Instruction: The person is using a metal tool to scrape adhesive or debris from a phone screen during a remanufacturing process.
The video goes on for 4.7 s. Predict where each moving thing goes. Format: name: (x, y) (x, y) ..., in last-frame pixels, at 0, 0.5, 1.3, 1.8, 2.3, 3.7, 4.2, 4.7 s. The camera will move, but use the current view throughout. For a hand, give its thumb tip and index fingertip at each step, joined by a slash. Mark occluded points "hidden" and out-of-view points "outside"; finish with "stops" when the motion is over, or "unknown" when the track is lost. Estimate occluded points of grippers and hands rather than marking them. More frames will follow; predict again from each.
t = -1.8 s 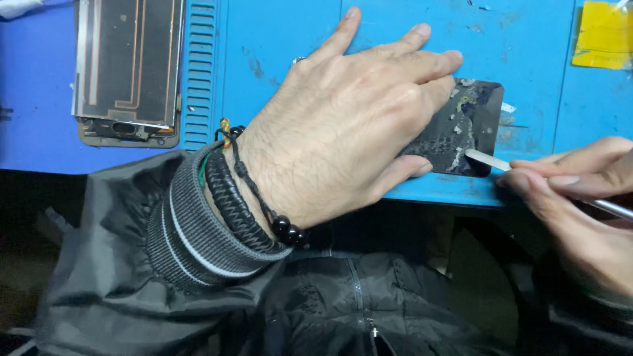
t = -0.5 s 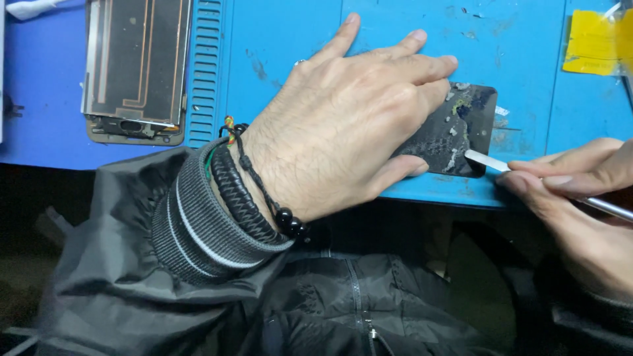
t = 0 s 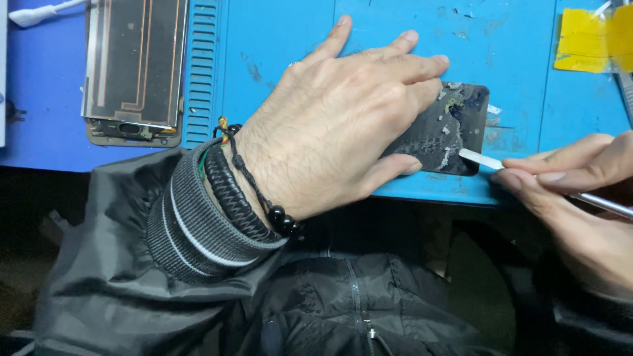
metal scraper with flat blade: (590, 199) (570, 204) (566, 205) (569, 204) (578, 207) (580, 206) (581, 210) (570, 210)
right hand: (540, 196)/(513, 177) (507, 192)/(506, 183) (537, 203)/(517, 193) (511, 194)/(516, 188) (523, 199)/(518, 186) (522, 201)/(509, 191) (520, 195)/(519, 189) (506, 193)/(513, 184)

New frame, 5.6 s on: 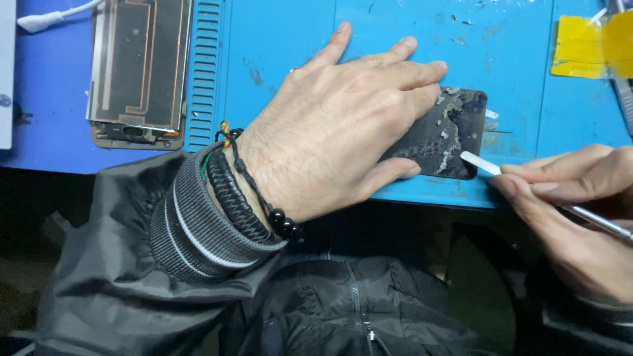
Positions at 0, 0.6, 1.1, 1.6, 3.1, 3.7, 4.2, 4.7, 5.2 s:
right hand: (517, 194)/(510, 181) (537, 199)/(512, 178) (511, 196)/(508, 184) (503, 179)/(546, 183) (505, 181)/(531, 187) (507, 174)/(538, 189) (504, 174)/(546, 182) (501, 172)/(549, 183) (496, 174)/(546, 189)

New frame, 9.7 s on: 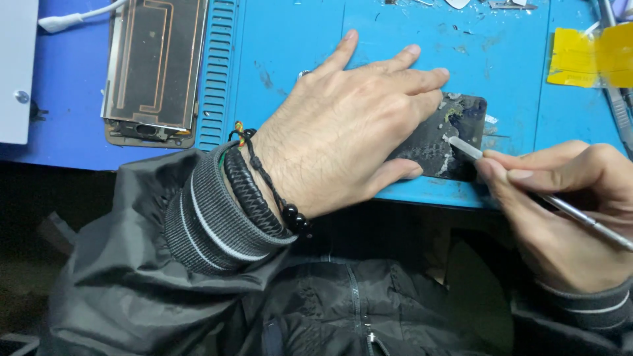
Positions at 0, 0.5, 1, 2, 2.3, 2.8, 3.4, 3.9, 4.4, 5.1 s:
metal scraper with flat blade: (564, 206) (564, 202) (563, 209) (564, 210) (594, 199) (572, 203) (551, 208) (542, 217) (543, 206) (556, 215)
right hand: (484, 169)/(532, 179) (491, 167)/(537, 184) (491, 172)/(536, 187) (491, 176)/(540, 191) (517, 170)/(541, 163) (501, 167)/(545, 172) (488, 179)/(536, 188) (485, 172)/(522, 189) (482, 164)/(520, 188) (488, 170)/(528, 197)

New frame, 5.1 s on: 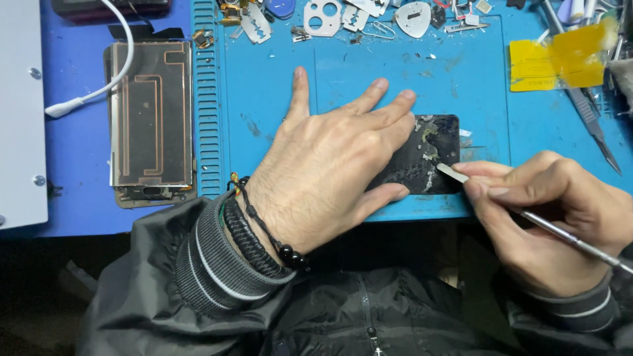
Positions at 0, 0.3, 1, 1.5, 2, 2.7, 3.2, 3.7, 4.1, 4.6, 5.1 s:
metal scraper with flat blade: (536, 220) (537, 227) (530, 218) (529, 223) (529, 226) (548, 199) (540, 212) (532, 203) (540, 205) stops
right hand: (468, 181)/(508, 205) (466, 185)/(506, 212) (466, 181)/(506, 202) (468, 182)/(507, 207) (465, 181)/(502, 207) (485, 175)/(519, 169) (477, 195)/(518, 200) (468, 185)/(511, 200) (470, 187)/(511, 194) (469, 182)/(515, 197) (468, 187)/(514, 201)

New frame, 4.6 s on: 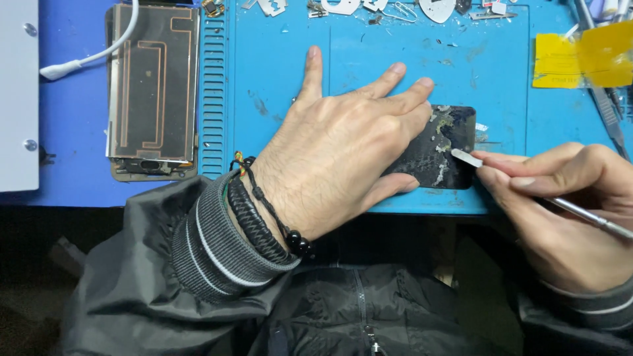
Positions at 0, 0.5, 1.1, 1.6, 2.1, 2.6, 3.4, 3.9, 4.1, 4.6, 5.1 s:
metal scraper with flat blade: (562, 203) (560, 207) (551, 206) (548, 205) (548, 208) (550, 202) (548, 212) (548, 209) (549, 204) (547, 209) (544, 208)
right hand: (485, 176)/(534, 193) (483, 180)/(533, 196) (476, 173)/(526, 198) (477, 172)/(525, 195) (475, 175)/(525, 198) (475, 172)/(527, 195) (472, 175)/(518, 205) (474, 169)/(522, 199) (472, 176)/(522, 199) (471, 171)/(518, 204) (470, 168)/(513, 199)

